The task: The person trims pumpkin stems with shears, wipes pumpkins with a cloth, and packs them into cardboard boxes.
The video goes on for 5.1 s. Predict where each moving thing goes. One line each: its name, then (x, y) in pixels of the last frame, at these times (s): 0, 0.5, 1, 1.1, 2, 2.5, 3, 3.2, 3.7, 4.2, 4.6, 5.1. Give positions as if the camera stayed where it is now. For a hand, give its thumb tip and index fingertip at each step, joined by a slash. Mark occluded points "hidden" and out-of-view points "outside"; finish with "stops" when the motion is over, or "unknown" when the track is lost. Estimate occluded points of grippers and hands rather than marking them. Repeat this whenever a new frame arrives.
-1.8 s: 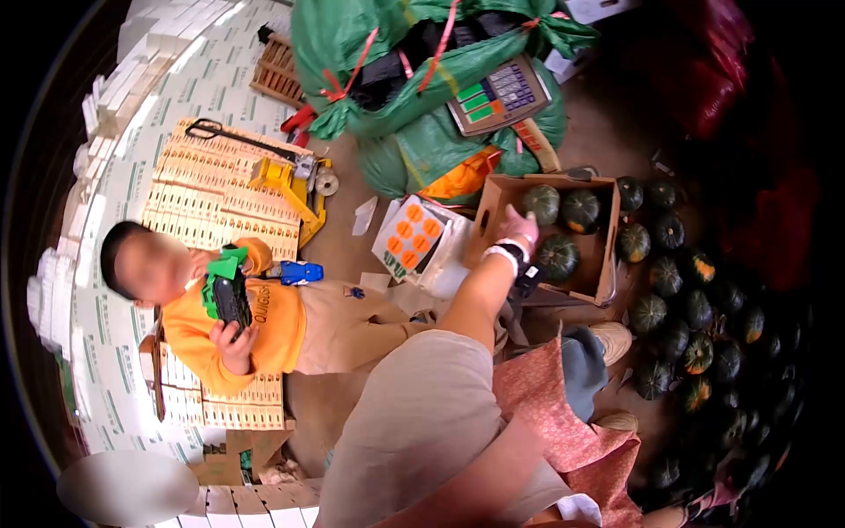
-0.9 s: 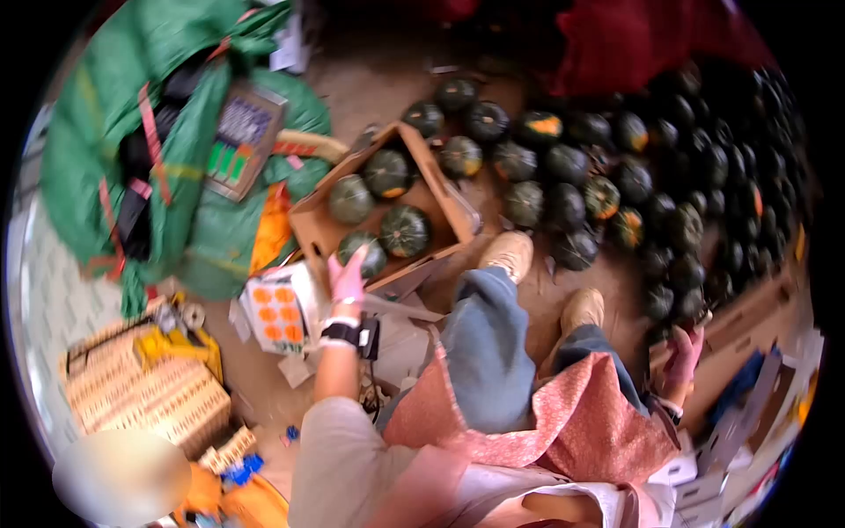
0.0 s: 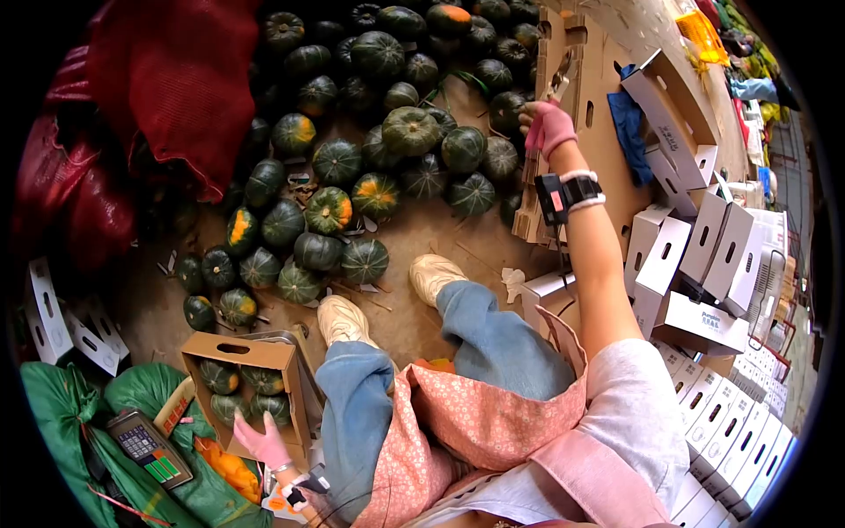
small green pumpkin: (510, 110) (493, 76) (463, 101) (435, 134) (301, 286) (241, 436) (237, 426) stops
large striped pumpkin with orange patch: (437, 125) (437, 125) (437, 125) (437, 125) (437, 125) (437, 125) (437, 125) (437, 125) (437, 125) (437, 125) (431, 128) (456, 125)
red-handled shears: (551, 98) (485, 78) (513, 81) (501, 100) (349, 243) (440, 155) (429, 176) (463, 143) (518, 151) (470, 71) (435, 95) (506, 74)
left hand: (264, 417)/(233, 409) (260, 415)/(233, 406) (286, 303)/(299, 268) (289, 238)/(349, 231) (289, 294)/(285, 253) (236, 445)/(241, 447) (237, 420)/(249, 422) (243, 437)/(259, 440) (242, 414)/(237, 426) (239, 390)/(203, 396) (236, 364)/(196, 364) (288, 233)/(301, 208)
right hand: (524, 101)/(525, 104) (490, 108)/(516, 91) (480, 108)/(469, 91) (459, 154)/(442, 107) (363, 272)/(348, 244) (432, 191)/(419, 173) (417, 206)/(412, 192) (454, 161)/(438, 149) (502, 152)/(490, 149) (462, 108)/(468, 101) (439, 133)/(445, 115) (478, 119)/(438, 91)

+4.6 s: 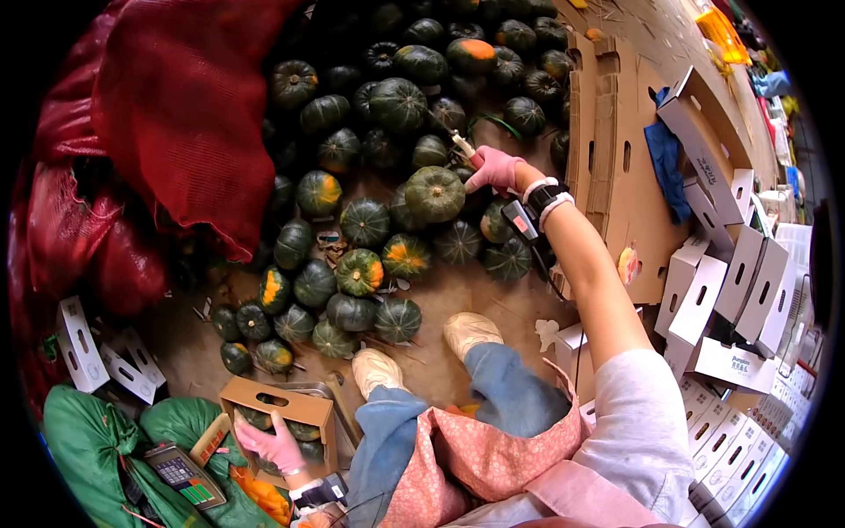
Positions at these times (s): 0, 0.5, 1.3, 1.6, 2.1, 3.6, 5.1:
large striped pumpkin with orange patch: (461, 182) (484, 202) (354, 283) (366, 281) (381, 278) (404, 240) (373, 297)
red-handled shears: (463, 148) (537, 144) (475, 162) (472, 177) stops
blue cloth: (665, 165) (665, 165) (665, 165) (665, 165) (665, 165) (431, 220) (423, 314)
left hand: (273, 414)/(235, 413) (314, 329)/(328, 290) (360, 301)/(324, 254) (363, 297)/(356, 259) (352, 279)/(375, 265) (448, 280)/(403, 205) (397, 354)/(362, 258)
right hand: (469, 189)/(476, 166) (507, 199)/(464, 158) (472, 186)/(500, 182) (480, 199)/(500, 185) (553, 214)/(565, 191) (441, 247)/(427, 205) (407, 324)/(413, 248)

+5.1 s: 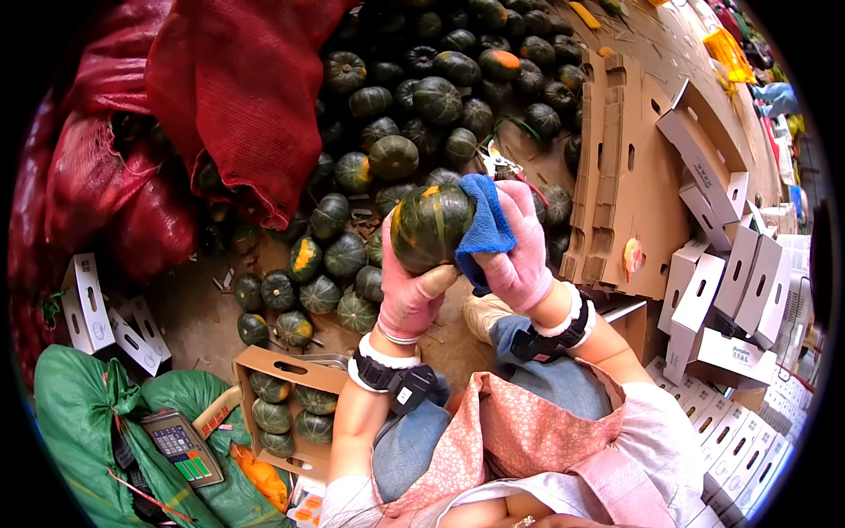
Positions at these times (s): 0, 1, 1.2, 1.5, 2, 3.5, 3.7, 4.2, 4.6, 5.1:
large striped pumpkin with orange patch: (433, 228) (443, 237) (441, 240) (436, 239) (444, 241) (429, 251) (388, 235) (411, 259) (433, 281) (403, 288)
blue cloth: (485, 227) (496, 221) (488, 231) (485, 225) (499, 233) (488, 228) (451, 299) (464, 224) (467, 251) (459, 255)
left hand: (455, 273)/(422, 201) (437, 273)/(438, 209) (440, 276)/(435, 211) (437, 274)/(431, 210) (425, 272)/(438, 214) (448, 285)/(404, 221) (411, 260)/(360, 215) (433, 292)/(380, 223) (447, 317)/(406, 236) (415, 324)/(369, 242)
right hand: (465, 246)/(473, 185) (489, 226)/(478, 195) (481, 232)/(469, 201) (476, 237)/(467, 193) (498, 201)/(487, 183) (487, 220)/(474, 192) (451, 242)/(438, 244) (472, 231)/(455, 196) (467, 241)/(450, 237) (446, 219)/(442, 206)

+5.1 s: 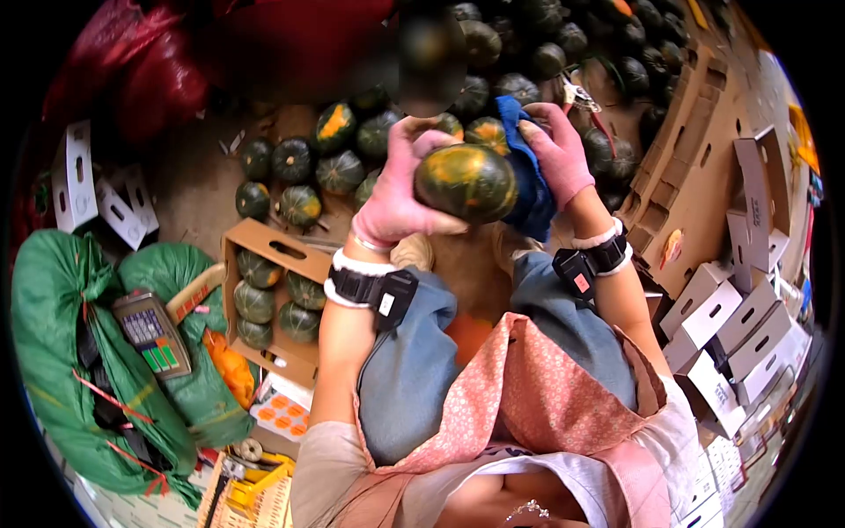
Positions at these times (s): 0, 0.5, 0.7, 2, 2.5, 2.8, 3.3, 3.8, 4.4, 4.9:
large striped pumpkin with orange patch: (465, 183) (468, 160) (487, 175) (521, 194) (491, 172) (485, 162) (448, 148) (429, 134) (475, 153) (468, 151)
blue cloth: (527, 169) (497, 129) (504, 128) (532, 168) (604, 57) (544, 44) (542, 53) (512, 60) (495, 144) (503, 135)
left hand: (467, 232)/(435, 117) (496, 196)/(444, 118) (506, 206)/(465, 140) (531, 242)/(519, 154) (462, 187)/(492, 136) (458, 174)/(488, 131) (388, 138)/(459, 124) (368, 130)/(450, 115) (482, 185)/(450, 108) (482, 158)/(445, 108)
right hand: (524, 125)/(521, 111) (497, 147)/(506, 124) (506, 117)/(513, 109) (543, 121)/(544, 124) (614, 114)/(586, 84) (557, 46)/(537, 50) (475, 87)/(488, 54) (544, 96)/(540, 80) (502, 96)/(500, 116) (506, 99)/(503, 110)

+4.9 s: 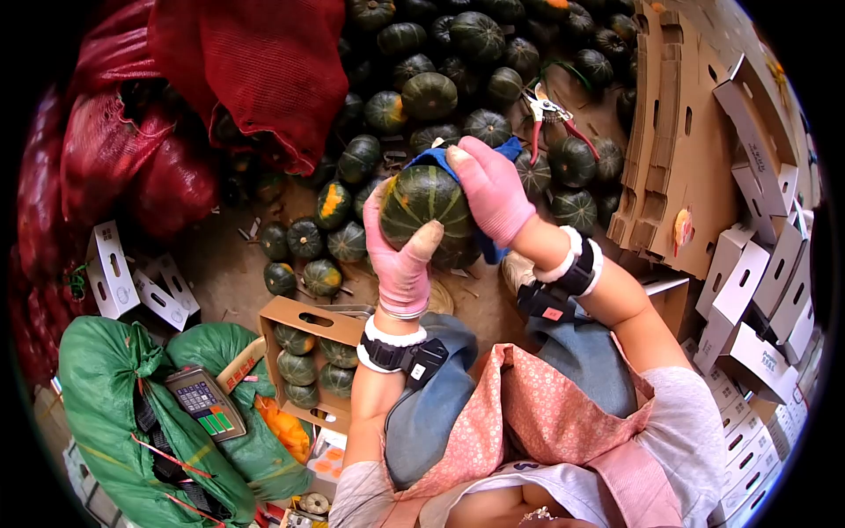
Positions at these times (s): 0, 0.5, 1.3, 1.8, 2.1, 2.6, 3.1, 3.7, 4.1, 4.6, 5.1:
large striped pumpkin with orange patch: (426, 214) (428, 209) (431, 204) (433, 205) (427, 209) (461, 243) (445, 210) (478, 228) (446, 203) (420, 192) (466, 232)
blue cloth: (475, 178) (508, 146) stops
left hand: (435, 219)/(401, 179) (463, 224)/(412, 183) (447, 236)/(401, 168) (452, 242)/(405, 169) (359, 217)/(420, 173) (413, 255)/(438, 186) (382, 212)/(411, 172) (476, 259)/(460, 182) (462, 223)/(419, 169) (446, 205)/(391, 165) (483, 262)/(451, 187)
right hand: (450, 154)/(455, 163) (439, 193)/(450, 190) (433, 210)/(431, 148) (440, 189)/(427, 163) (472, 132)/(438, 132) (464, 152)/(421, 193) (451, 194)/(433, 162) (477, 137)/(426, 161) (464, 151)/(435, 159) (453, 171)/(427, 167) (468, 162)/(435, 179)

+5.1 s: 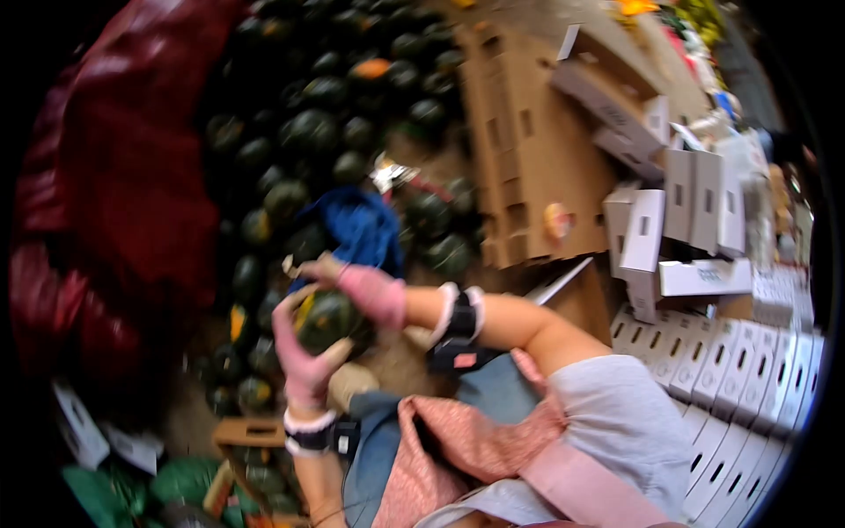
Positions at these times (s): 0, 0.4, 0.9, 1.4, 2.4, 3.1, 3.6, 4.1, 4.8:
large striped pumpkin with orange patch: (330, 323) (349, 340) (299, 326) (318, 325) (318, 337) (314, 344) (320, 344) (319, 347) (313, 351)
blue cloth: (360, 231) (347, 236) (358, 247) (309, 273) (314, 297) (321, 296) (315, 308) stops
left hand: (350, 343)/(309, 290) (312, 356)/(333, 296) (256, 333)/(312, 305) (275, 326)/(310, 295) (266, 332)/(308, 303) (269, 337)/(305, 311) (267, 338)/(307, 308) (266, 344)/(308, 313) (267, 348)/(305, 312)
right hand: (314, 264)/(299, 285) (332, 263)/(336, 271) (378, 239)/(387, 243) (351, 323)/(319, 314) (339, 342)/(311, 344) (342, 348)/(325, 341) (331, 359)/(311, 352) (333, 362)/(315, 362) (344, 364)/(311, 359)

